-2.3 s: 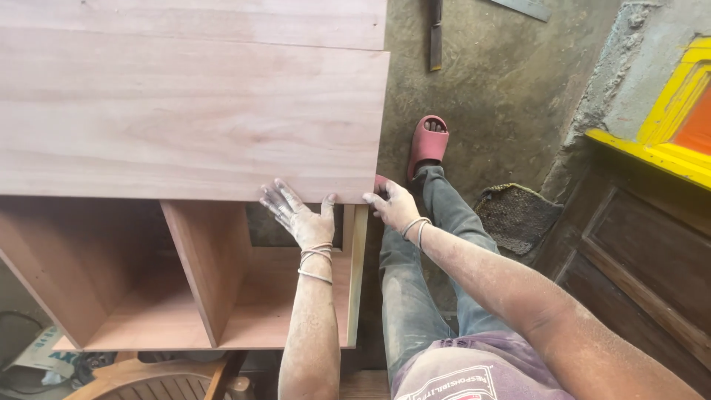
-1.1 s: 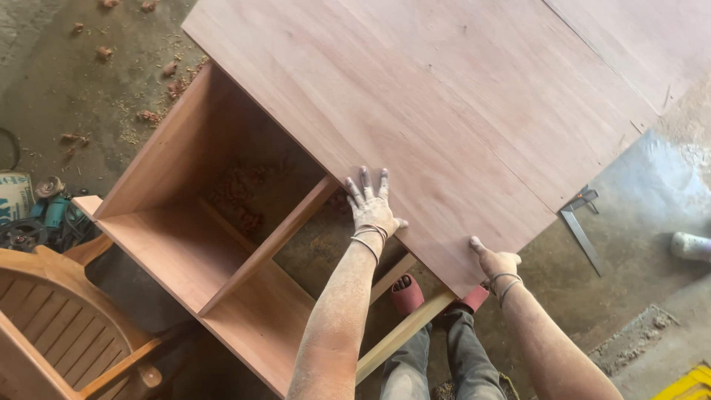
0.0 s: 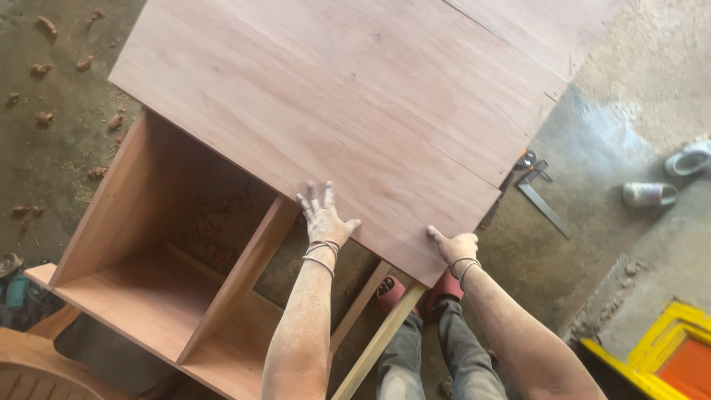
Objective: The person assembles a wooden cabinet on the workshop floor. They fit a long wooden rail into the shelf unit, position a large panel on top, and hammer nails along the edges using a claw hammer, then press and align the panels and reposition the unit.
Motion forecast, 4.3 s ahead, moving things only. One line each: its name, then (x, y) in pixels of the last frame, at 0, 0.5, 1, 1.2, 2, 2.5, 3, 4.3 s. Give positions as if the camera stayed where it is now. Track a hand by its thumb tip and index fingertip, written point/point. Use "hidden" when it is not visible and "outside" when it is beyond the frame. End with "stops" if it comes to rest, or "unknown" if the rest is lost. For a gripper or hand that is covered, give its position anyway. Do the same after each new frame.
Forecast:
long narrow plywood panel: (306, 139) (328, 64) (344, 82) (347, 84) (357, 84) (367, 85) (378, 91) (411, 123)
left hand: (359, 224)/(326, 181) (417, 230)/(414, 225) (416, 224)/(414, 221) (416, 224)/(414, 221) (417, 225)/(415, 223) (445, 204)/(426, 169) (497, 142)/(491, 93) (469, 174)/(465, 130)
right hand: (429, 229)/(470, 242) (444, 241)/(439, 237) (446, 241)/(442, 239) (447, 241)/(443, 240) (449, 246)/(447, 244) (452, 247)/(449, 247) (453, 243)/(452, 242) (534, 148)/(532, 149)

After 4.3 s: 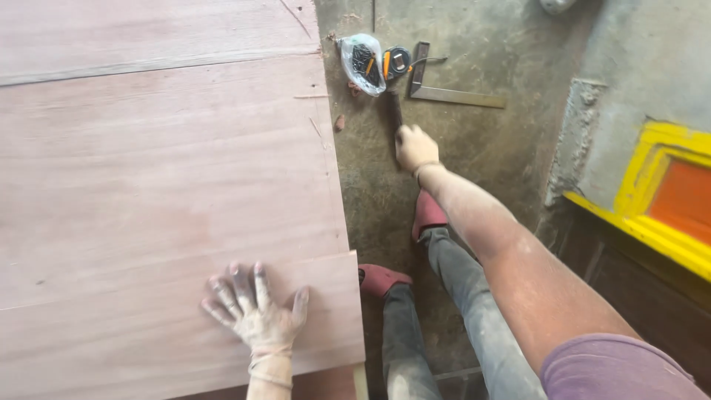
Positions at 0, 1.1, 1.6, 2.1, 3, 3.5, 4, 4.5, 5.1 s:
long narrow plywood panel: (161, 339) (178, 289) (167, 345) (131, 333) (98, 327) (105, 332) (111, 330) (78, 330) (82, 332)
short orange pencil: hidden (422, 168) (364, 264) (362, 253) (360, 237) (364, 236) (367, 237) (342, 199) (353, 184)
left hand: (305, 285)/(254, 260) (308, 266)/(260, 233) (313, 267)/(268, 237) (316, 263)/(275, 231) (306, 247)/(261, 219) (301, 242)/(266, 214) (299, 244)/(267, 213) (283, 258)/(229, 228) (68, 240)/outside
right hand: (398, 139)/(399, 138) (425, 172)/(419, 164) (341, 271)/(365, 272) (338, 255)/(362, 260) (327, 241)/(351, 243) (328, 241)/(353, 242) (326, 244)/(353, 243) (287, 208)/(327, 203) (294, 197)/(333, 183)

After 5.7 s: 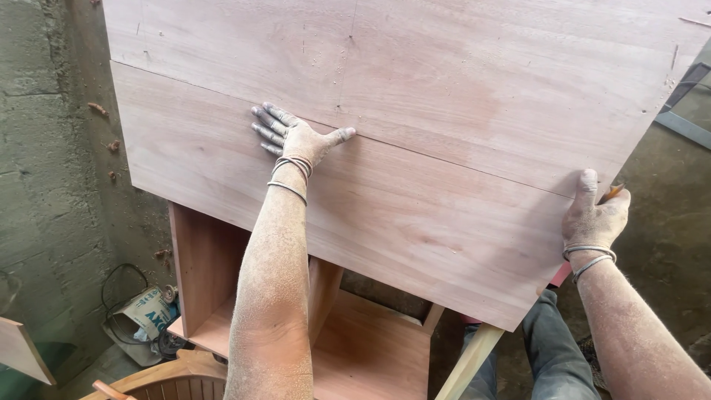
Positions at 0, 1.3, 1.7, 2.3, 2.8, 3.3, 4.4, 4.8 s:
long narrow plywood panel: (328, 191) (328, 191) (327, 187) (300, 198) (247, 192) (83, 300) hidden hidden
short orange pencil: (612, 192) (613, 192) (615, 173) (566, 228) (518, 204) outside hidden hidden
left hand: (354, 132)/(265, 105) (365, 135)/(278, 110) (364, 132)/(279, 112) (342, 138)/(253, 118) (382, 287)/(354, 312) outside unknown
right hand: (586, 170)/(601, 187) (585, 169)/(605, 190) (584, 151)/(606, 171) (542, 221)/(546, 234) (490, 203)/(497, 218) outside unknown

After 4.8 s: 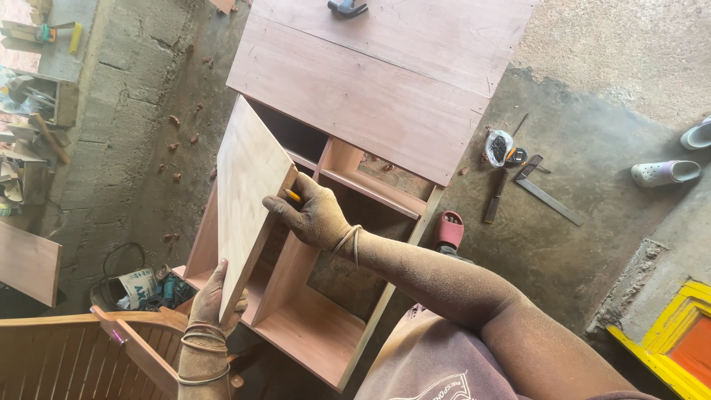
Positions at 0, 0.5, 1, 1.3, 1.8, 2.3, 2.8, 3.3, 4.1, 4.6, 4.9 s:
long narrow plywood panel: (248, 192) (249, 190) (252, 188) (260, 198) (292, 190) (277, 191) (260, 195) (262, 180) (258, 190) (260, 200) (257, 200)
short orange pencil: (292, 196) (294, 193) (297, 194) (308, 221) (413, 255) (528, 300) (509, 265) (450, 116) hidden hidden hidden
left hand: (222, 260)/(237, 271) (222, 257)/(236, 268) (224, 256)/(240, 268) (238, 271)/(257, 280) (305, 270)/(322, 276) (334, 269)/(342, 287) (336, 279)/(337, 290) (359, 256)/(337, 264) (373, 251)/(341, 258) (354, 268)/(343, 256) (344, 252)/(334, 251)
right hand: (267, 202)/(274, 181) (269, 200)/(277, 181) (272, 200)/(281, 182) (288, 228)/(297, 212) (400, 256)/(405, 258) (511, 294)/(517, 310) (501, 268)/(507, 271) (446, 123)/(453, 121) (454, 168)/(467, 168) (469, 192)/(481, 189) (540, 217)/(555, 220)

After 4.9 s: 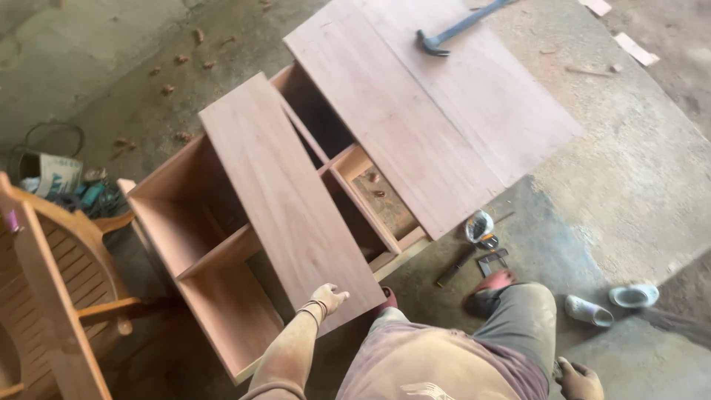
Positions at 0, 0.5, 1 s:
long narrow plywood panel: (287, 200) (242, 205) (242, 205)
left hand: (347, 295)/(333, 287) (389, 269)/(377, 264) (426, 210)/(416, 206)
right hand: (557, 348)/(565, 356) (619, 327)/(633, 336) (638, 234)/(656, 237)

